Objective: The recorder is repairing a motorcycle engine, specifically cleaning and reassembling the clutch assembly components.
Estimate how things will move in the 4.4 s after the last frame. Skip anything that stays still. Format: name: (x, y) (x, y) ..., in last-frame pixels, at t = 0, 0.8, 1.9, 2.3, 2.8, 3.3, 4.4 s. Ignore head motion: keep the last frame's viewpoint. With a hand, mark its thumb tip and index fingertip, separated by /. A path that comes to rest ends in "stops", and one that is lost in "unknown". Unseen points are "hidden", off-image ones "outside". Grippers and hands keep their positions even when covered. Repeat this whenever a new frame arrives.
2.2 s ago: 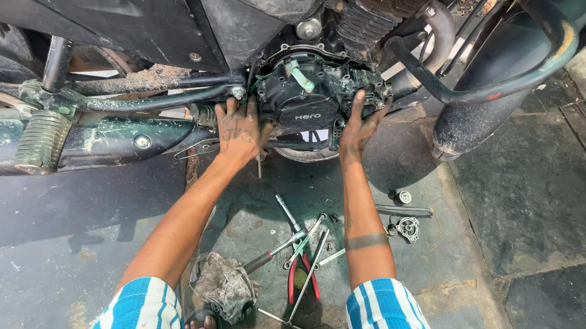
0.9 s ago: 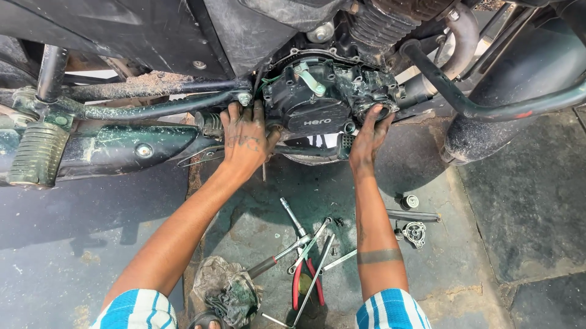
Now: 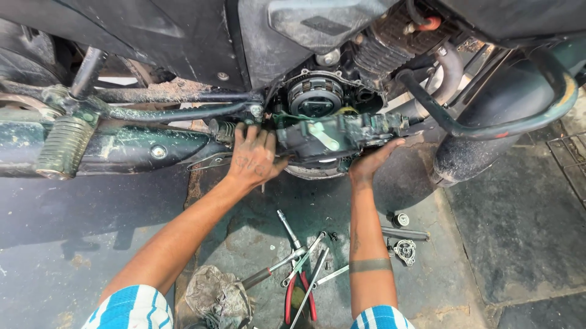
black Hero clutch cover: (337, 137) (352, 164) (348, 183) (343, 192) (328, 220) (335, 244) (362, 248)
left hand: (285, 160)/(269, 139) (291, 169)/(290, 166) (280, 186)/(279, 177) (272, 189)/(273, 183) (266, 209)/(272, 202) (282, 226)/(287, 223) (334, 246)/(310, 231)
right hand: (403, 145)/(391, 122) (422, 162)/(413, 134) (425, 176)/(408, 158) (423, 194)/(406, 169) (391, 234)/(377, 211) (397, 272)/(375, 244) (390, 282)/(390, 269)

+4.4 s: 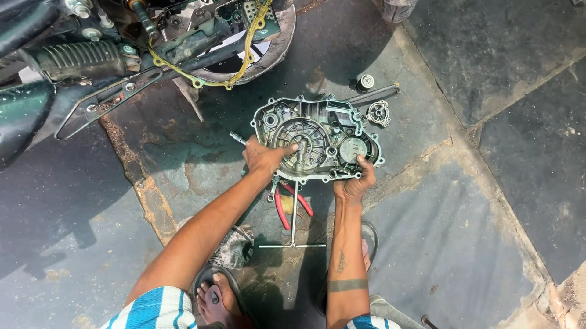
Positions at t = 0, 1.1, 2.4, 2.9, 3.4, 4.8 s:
black Hero clutch cover: (317, 139) (431, 169) (437, 173) stops
green clutch cover gasket: (209, 41) (209, 41) (209, 41) (209, 41) outside outside
dirty grey rag: (233, 247) (207, 232) (219, 157) (180, 175) stops
left hand: (296, 148)/(266, 143) (231, 253)/(250, 240) (223, 141)/(198, 141) (215, 92)/(195, 86) (185, 61)/(177, 57) (154, 40)/(145, 31)
right hand: (362, 157)/(359, 144) (450, 199)/(435, 197) (236, 137)/(228, 149) outside outside outside

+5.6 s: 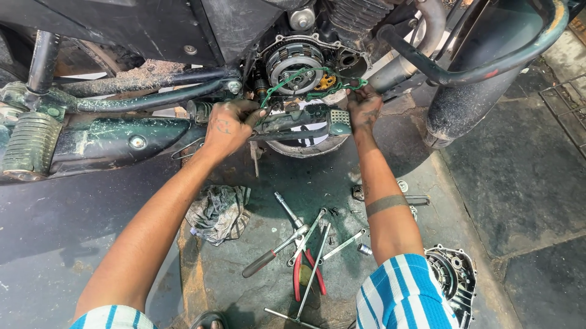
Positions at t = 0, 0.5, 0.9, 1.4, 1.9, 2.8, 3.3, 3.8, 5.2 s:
green clutch cover gasket: (309, 95) (311, 96) (310, 95) (309, 91) (311, 92) (373, 142) (451, 213) (472, 222) (472, 222)
dirty grey rag: (218, 213) (218, 213) (218, 213) (218, 213) (218, 213) (218, 213) (218, 213) (218, 213) (243, 172)
left hand: (263, 113)/(258, 107) (262, 112)/(258, 106) (261, 111)/(258, 105) (260, 107)/(257, 101) (254, 105)/(253, 99) (323, 153)/(321, 147) (431, 208)/(425, 204) (374, 222)/(376, 203) (242, 175)/(226, 156)
right hand: (347, 92)/(351, 83) (345, 96)/(349, 86) (345, 98)/(348, 89) (346, 95)/(346, 87) (352, 89)/(353, 80) (462, 152)/(469, 145) (528, 224)/(528, 215) (556, 230)/(578, 229) (263, 169)/(231, 162)

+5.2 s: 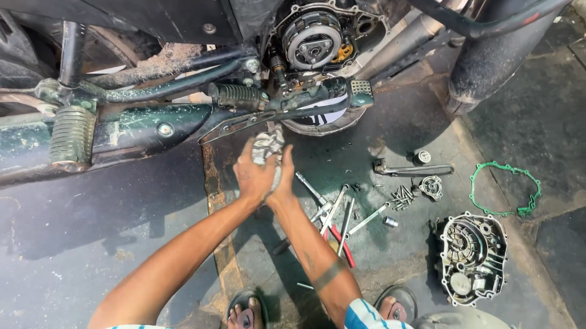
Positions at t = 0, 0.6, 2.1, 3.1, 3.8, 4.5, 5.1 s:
dirty grey rag: (267, 154) (293, 166) (239, 207) (298, 201) (474, 220) (460, 235) (408, 186)
left hand: (272, 154)/(254, 137) (291, 163)/(278, 149) (254, 197)/(252, 177) (332, 179)/(323, 155) (577, 247)/(542, 216) (536, 265)/(525, 258) (485, 241)/(457, 221)
right hand: (291, 147)/(260, 143) (308, 160)/(286, 155) unknown

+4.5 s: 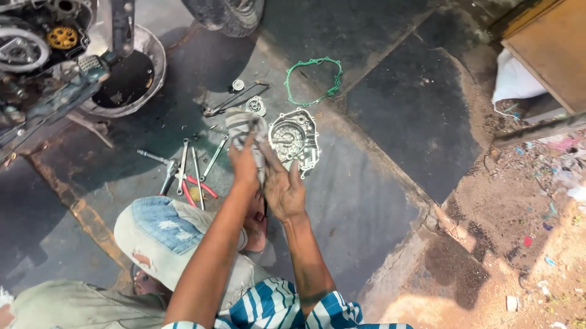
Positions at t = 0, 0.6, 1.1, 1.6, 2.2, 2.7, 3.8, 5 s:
dirty grey rag: (247, 137) (91, 144) (60, 180) (104, 173) (103, 217) outside outside outside
left hand: (250, 138)/(255, 136) (135, 151)/(136, 144) (67, 168)/(75, 174) (109, 168)/(129, 178) (77, 179)/(122, 188) outside outside outside
right hand: (300, 157)/(269, 142) (64, 149)/(64, 107) (68, 154)/(59, 164) (95, 167)/(107, 166) (104, 221)/(135, 211) outside outside outside

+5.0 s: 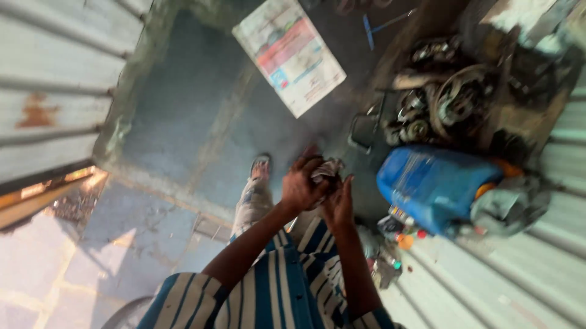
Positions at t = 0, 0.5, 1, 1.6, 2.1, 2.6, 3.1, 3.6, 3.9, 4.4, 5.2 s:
dirty grey rag: (326, 175) (347, 34) (325, 44) outside outside outside outside outside outside outside outside
blue-handled T socket wrench: (383, 27) (383, 27) (390, 24) outside outside outside outside outside outside outside outside
left hand: (328, 181)/(323, 160) (351, 32)/(342, 29) (320, 40)/(318, 40) outside outside outside outside outside outside outside outside
right hand: (353, 179)/(330, 168) (376, 44)/(368, 50) (376, 33)/(372, 42) outside outside outside outside outside outside outside outside

